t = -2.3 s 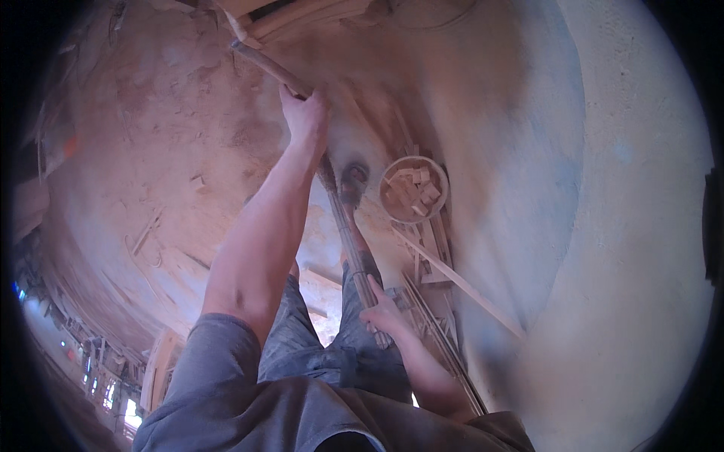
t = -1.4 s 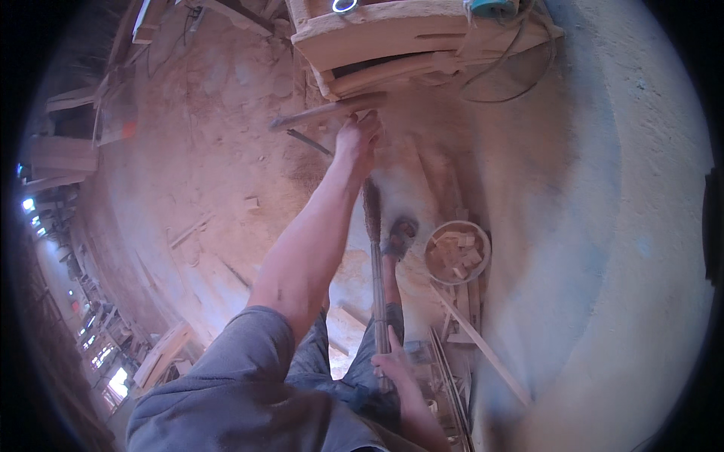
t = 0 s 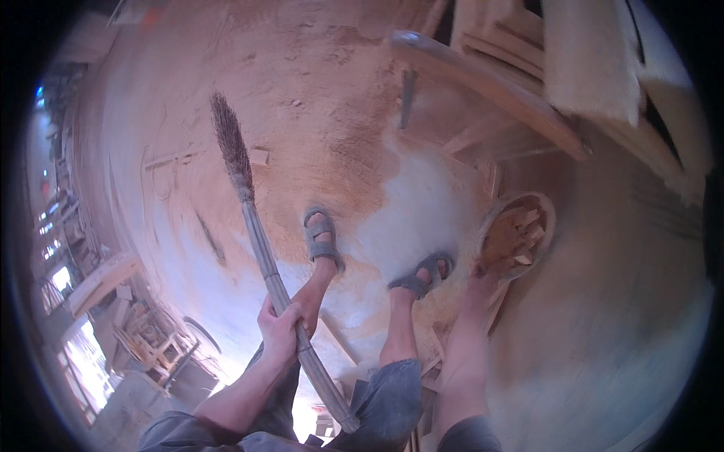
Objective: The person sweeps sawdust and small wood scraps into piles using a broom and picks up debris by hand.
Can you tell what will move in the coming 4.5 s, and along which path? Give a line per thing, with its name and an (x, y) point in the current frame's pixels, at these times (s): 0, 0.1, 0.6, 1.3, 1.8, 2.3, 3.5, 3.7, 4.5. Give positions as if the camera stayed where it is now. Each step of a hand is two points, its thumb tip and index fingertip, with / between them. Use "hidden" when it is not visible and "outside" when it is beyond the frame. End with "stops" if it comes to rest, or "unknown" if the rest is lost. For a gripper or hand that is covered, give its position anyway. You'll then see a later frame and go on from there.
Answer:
twig broom: (269, 271) (271, 265) (228, 284) (224, 266) (220, 214) (222, 207) (175, 310) (191, 336) (215, 367)
wooden frame with rounded bar: (486, 102) (518, 104) (460, 99) (511, 120) stops
long notched pale plank: hidden hidden (394, 40) (394, 40) (412, 42) (388, 42) (411, 304) (432, 369) (522, 372)
left hand: (303, 303)/(296, 300) (293, 305)/(287, 301) (256, 307)/(254, 302) (251, 284)/(250, 278) (244, 247)/(243, 244) (247, 238)/(247, 232) (202, 335)/(201, 332) (221, 361)/(221, 356) (229, 371)/(231, 375)
right hand: (493, 265)/(501, 261) (499, 249)/(506, 246) (511, 155)/(528, 110) (357, 128)/(356, 110) (377, 100)/(392, 104) (347, 116)/(355, 113) outside/(379, 405) outside/(420, 443) (558, 433)/(567, 422)

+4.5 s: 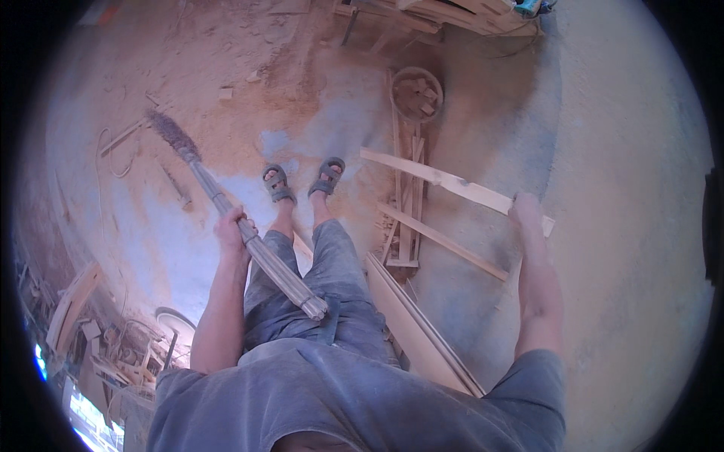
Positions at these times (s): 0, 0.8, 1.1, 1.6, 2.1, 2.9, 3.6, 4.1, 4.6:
twig broom: (226, 209) (340, 152) (238, 127) (214, 141) (171, 130) (171, 143) (181, 114) (307, 15) (273, 29)
small square wood block: (225, 93) (225, 93) (225, 93) (225, 93) (225, 93) (218, 106) hidden hidden hidden
small wood scrap: (253, 77) (253, 77) (253, 77) (257, 67) (261, 58) hidden hidden hidden hidden
left hand: (239, 208)/(240, 214) (280, 210)/(272, 200) (199, 238)/(196, 234) (219, 182)/(219, 179) (192, 144)/(192, 146) (178, 148)/(180, 148) (203, 140)/(203, 138) (233, 126)/(238, 121) (189, 198)/(190, 194)
right hand: (511, 207)/(514, 201) (324, 184)/(333, 168) (221, 157)/(237, 143) (197, 215)/(213, 186) (262, 64)/(261, 54) (222, 113)/(228, 103) (315, 136)/(328, 125) (296, 57)/(314, 38) (287, 77)/(300, 50)

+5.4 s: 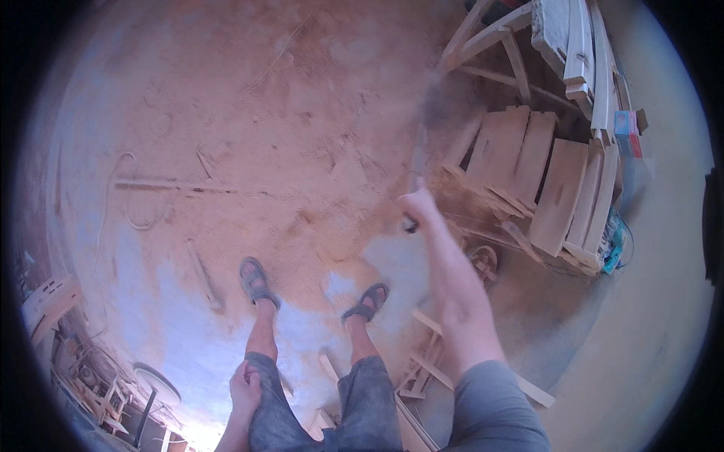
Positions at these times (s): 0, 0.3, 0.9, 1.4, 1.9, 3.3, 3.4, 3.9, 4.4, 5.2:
twig broom: (420, 153) (428, 183) (427, 236) (400, 242) (407, 219) (329, 283) (303, 291) (279, 262) (211, 275) (119, 203)
left hand: (254, 374)/(248, 362) (254, 378)/(248, 365) (260, 377)/(254, 365) (261, 380)/(255, 367) (258, 382)/(252, 368) (254, 383)/(247, 370) (254, 382)/(247, 368) (236, 383)/(230, 370) (229, 331)/(233, 327) (134, 228)/(134, 229)
right hand: (408, 205)/(420, 180) (424, 254)/(434, 225) (402, 294)/(412, 264) (368, 282)/(389, 260) (388, 267)/(398, 243) (314, 335)/(320, 318) (286, 320)/(292, 308) (292, 335)/(296, 295) (235, 382)/(241, 330) (249, 141)/(258, 126)

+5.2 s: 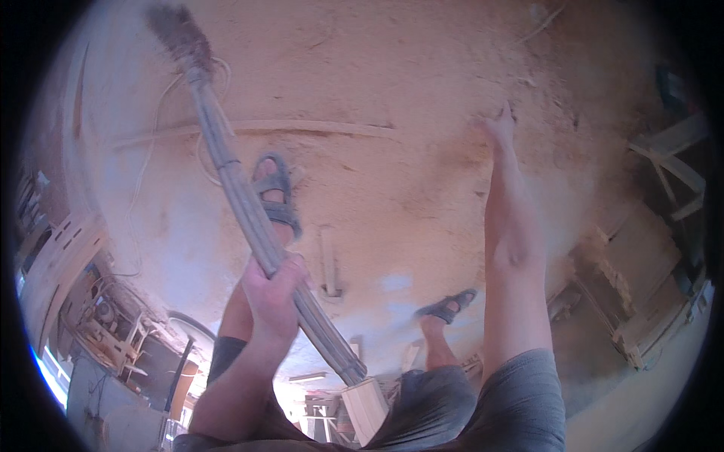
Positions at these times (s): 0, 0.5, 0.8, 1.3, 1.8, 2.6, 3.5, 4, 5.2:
twig broom: (240, 192) (246, 162) (235, 148) (218, 143) (220, 153) (248, 173) (264, 194) (258, 191) (226, 168)
worn round sanding discs: hidden (471, 127) (398, 169) (374, 148) (458, 98) (477, 224) (341, 223) (386, 228) (336, 159)
left hand: (295, 262)/(287, 256) (298, 240)/(292, 229) (289, 232)/(285, 228) (274, 210)/(272, 207) (267, 210)/(268, 207) (294, 227)/(294, 223) (299, 233)/(302, 233) (296, 228)/(290, 215) (269, 225)/(276, 214)
right hand: (471, 126)/(487, 109) (458, 135)/(477, 125) (395, 171)/(401, 150) (387, 146)/(382, 123) (449, 122)/(449, 102) (486, 225)/(485, 226) (355, 228)/(366, 210) (395, 228)/(396, 219) (333, 150)/(350, 138)

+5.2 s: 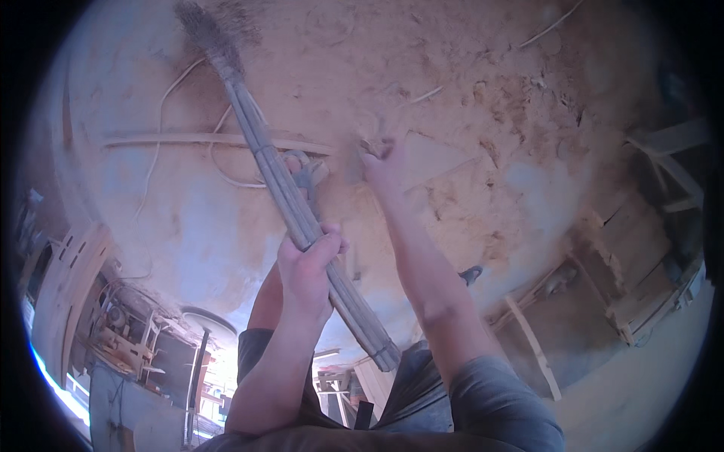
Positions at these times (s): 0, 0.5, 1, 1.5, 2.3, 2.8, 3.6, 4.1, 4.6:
twig broom: (277, 181) (302, 186) (332, 209) (376, 218) (396, 227) (402, 231) (396, 226) stops
worn round sanding discs: (368, 153) (367, 139) (400, 205) (495, 254) (471, 244) (454, 249) (470, 246) (450, 252) (467, 258)
left hand: (332, 238)/(334, 225) (344, 235)/(343, 224) (355, 244)/(358, 238) (382, 261)/(381, 260) (402, 264)/(399, 258) (409, 264)/(405, 259) (407, 263)/(404, 257) (408, 266)/(405, 260) (396, 261)/(394, 256)
right hand: (365, 144)/(381, 132) (377, 147)/(386, 140) (409, 214)/(419, 199) (505, 253)/(505, 250) (473, 240)/(486, 229) (454, 248)/(468, 227) (473, 244)/(476, 228) (457, 253)/(475, 235) (476, 258)/(484, 254)

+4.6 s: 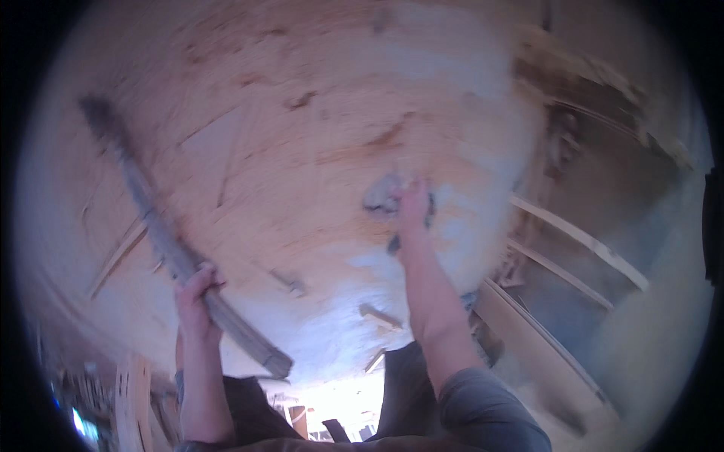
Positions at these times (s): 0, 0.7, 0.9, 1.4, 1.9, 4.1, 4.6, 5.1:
twig broom: (167, 243) (165, 258) (165, 236) (147, 257) (136, 250) (278, 442) (226, 394) (215, 344)
worn round sanding discs: (385, 195) (327, 220) (215, 260) (197, 280) (186, 278) (330, 426) (272, 409) (249, 363)
short thin wooden slat: (315, 153) (315, 153) (315, 153) (330, 145) (294, 89) (244, 391) (246, 339) (235, 116)
triangular plywood offcut: (217, 147) (217, 147) (217, 147) (217, 147) (217, 147) (217, 147) (217, 147) (207, 132)
left hand: (199, 275)/(203, 270) (200, 280)/(205, 265) (206, 276)/(206, 257) (186, 292)/(187, 272) (173, 288)/(177, 269) (287, 447)/(289, 428) (267, 413)/(253, 400) (245, 366)/(240, 353)
right hand: (392, 189)/(408, 175) (345, 203)/(345, 191) (222, 244)/(223, 237) (322, 162)/(331, 159) (289, 102)/(291, 90) (323, 438)/(290, 408) (268, 372)/(251, 326) (228, 152)/(233, 134)

